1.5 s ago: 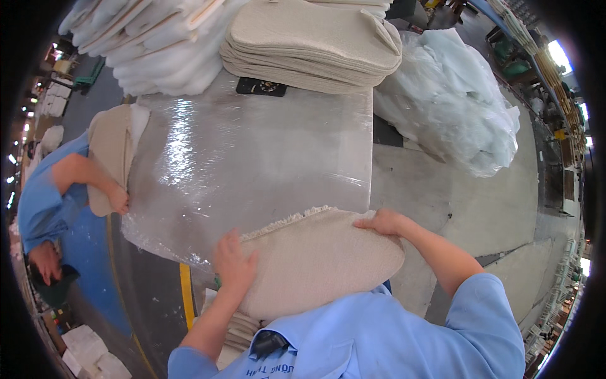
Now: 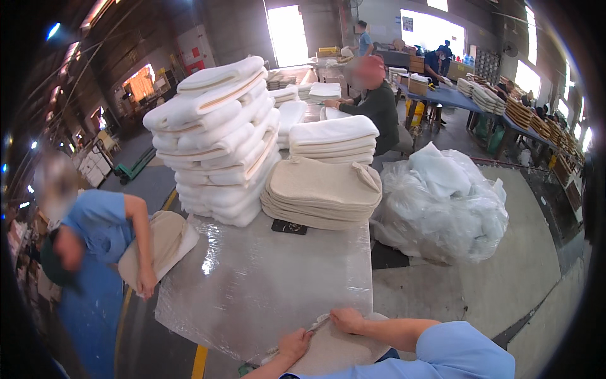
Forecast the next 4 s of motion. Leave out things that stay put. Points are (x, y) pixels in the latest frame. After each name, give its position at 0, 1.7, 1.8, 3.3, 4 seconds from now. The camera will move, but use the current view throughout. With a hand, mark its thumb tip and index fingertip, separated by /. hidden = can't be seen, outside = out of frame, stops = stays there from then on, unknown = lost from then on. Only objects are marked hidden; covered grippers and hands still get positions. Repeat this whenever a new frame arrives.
beige fabric-covered cushion with white padding: (336, 349) (337, 364) (338, 364) (314, 312) (325, 312)
left hand: (314, 331)/(306, 334) (273, 378)/outside (272, 376)/outside (223, 351)/(244, 337) (324, 348)/(302, 322)
right hand: (332, 318)/(332, 317) (374, 329)/(387, 339) (374, 328)/(387, 337) (383, 247)/(361, 261) (345, 260)/(362, 244)

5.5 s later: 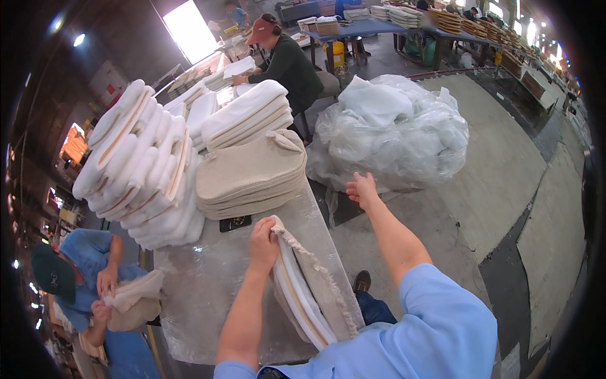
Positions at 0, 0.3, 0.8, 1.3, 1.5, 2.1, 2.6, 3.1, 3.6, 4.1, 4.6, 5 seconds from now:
beige fabric-covered cushion with white padding: (308, 289) (301, 295) (301, 294) (293, 289) (289, 290) (254, 277) (255, 263) (256, 263) (252, 301) (247, 325) (247, 315) (252, 311)
left hand: (273, 233)/(274, 221) (265, 234)/(265, 228) (267, 239)/(267, 238) (260, 246)/(259, 246) (255, 251)/(253, 252) (264, 278)/(236, 257) (245, 295)/(204, 263) (268, 278)/(233, 259) (246, 325)/(215, 304) (210, 346)/(202, 342) (233, 337)/(207, 327) (242, 347)/(209, 323)
right hand: (348, 172)/(361, 175) (279, 240)/(282, 230) (284, 257)/(287, 255) (254, 233)/(253, 236) (249, 240)/(249, 239) (226, 212)/(217, 216) (228, 209)/(228, 190) (237, 214)/(239, 213) (231, 240)/(226, 253) (262, 274)/(270, 276) (281, 266)/(282, 272) (287, 254)/(283, 259)

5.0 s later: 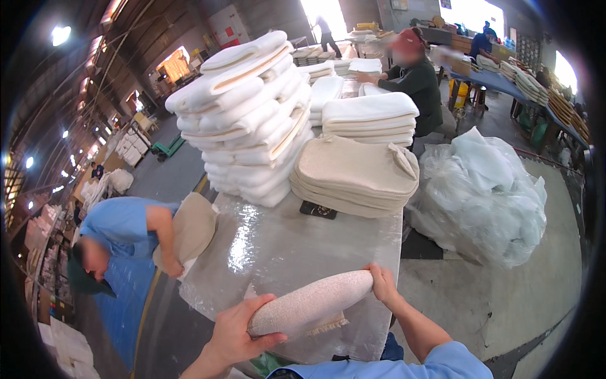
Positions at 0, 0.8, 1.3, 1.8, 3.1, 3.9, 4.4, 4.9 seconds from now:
beige fabric-covered cushion with white padding: (311, 305) (301, 314) (332, 302) (298, 313) (333, 298) (353, 298) (346, 300) (361, 278)
left hand: (287, 338)/(269, 300) (276, 340)/(260, 308) (295, 335)/(277, 303) (244, 347)/(225, 321) (282, 336)/(296, 336) (341, 288)/(344, 279) (357, 234)/(346, 222) (363, 298)/(343, 277)
right hand: (369, 269)/(359, 269) (356, 276)/(352, 280) (308, 315)/(299, 293) (341, 275)/(343, 279) (367, 222)/(353, 224) (366, 233)/(363, 222) (358, 255)/(359, 248) (365, 232)/(358, 233)

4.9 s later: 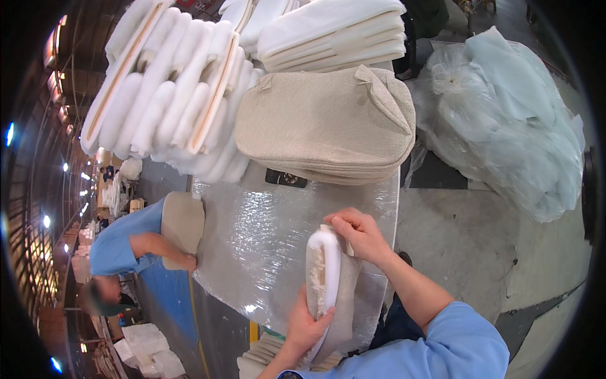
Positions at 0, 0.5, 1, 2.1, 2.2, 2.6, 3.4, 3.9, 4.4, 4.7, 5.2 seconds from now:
beige fabric-covered cushion with white padding: (330, 289) (339, 285) (339, 281) (325, 293) (323, 290) (313, 284) (290, 268) (282, 289) (299, 280) (288, 279) (287, 287)
left hand: (333, 310)/(313, 280) (346, 311)/(320, 283) (349, 284)/(319, 262) (312, 261)/(298, 230) (307, 261)/(297, 233) (296, 248)/(299, 236) (279, 258)/(293, 254) (239, 251)/(253, 237) (264, 198)/(275, 180) (267, 189)/(272, 172) (276, 255)/(270, 219)
right hand: (335, 224)/(328, 221) (335, 238)/(336, 236) (321, 203)/(318, 205) (322, 224)/(320, 225) (322, 229)/(320, 230) (316, 226)/(314, 226) (303, 244)/(305, 245) (274, 235)/(279, 239) (273, 191)/(272, 175) (275, 209)/(278, 174) (278, 241)/(272, 216)

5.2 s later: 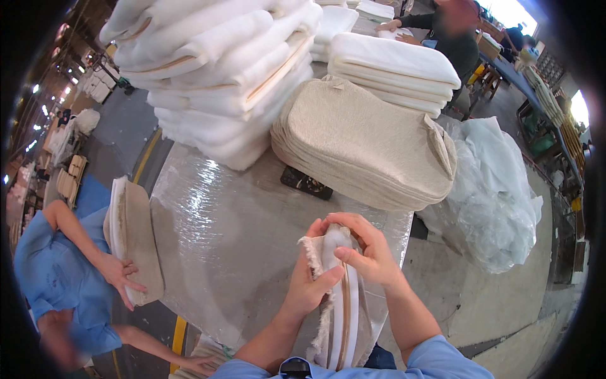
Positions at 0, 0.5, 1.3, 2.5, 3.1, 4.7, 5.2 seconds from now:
beige fabric-covered cushion with white padding: (341, 303) (346, 306) (347, 308) (359, 308) (357, 301) (357, 323) (356, 323)
left hand: (336, 265)/(320, 223) (343, 265)/(329, 220) (331, 256)/(332, 222) (248, 352)/(245, 346) (239, 336)/(238, 335) (367, 336)/(333, 306) (361, 259)/(337, 225)
right hand: (340, 248)/(333, 219) (350, 239)/(346, 238) (351, 231)/(351, 226) (351, 224)/(353, 200) (369, 212)/(367, 190) (358, 227)/(350, 230) (353, 221)/(348, 227)

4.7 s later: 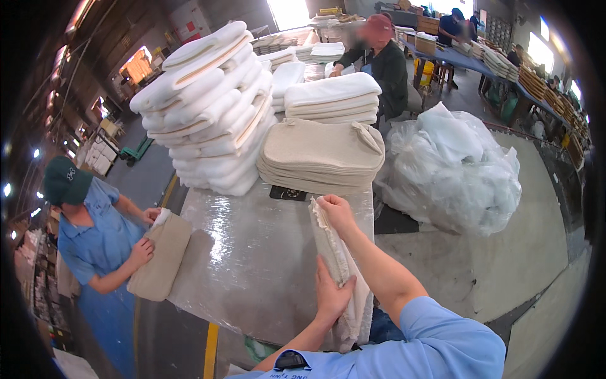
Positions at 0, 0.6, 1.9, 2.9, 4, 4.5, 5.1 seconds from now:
beige fabric-covered cushion with white padding: (341, 270) (341, 272) (331, 255) (332, 254) (318, 243) (317, 241) (317, 237)
left hand: (351, 278)/(317, 258) (326, 217)/(304, 198) (304, 209)/(306, 211) (298, 178)/(304, 183) (316, 182)/(327, 193) (306, 193)/(326, 205) (313, 206)/(319, 205)
right hand: (319, 197)/(315, 202) (314, 194)/(313, 200) (316, 204)/(314, 208) (304, 211)/(303, 209) (307, 222)/(308, 220) stops

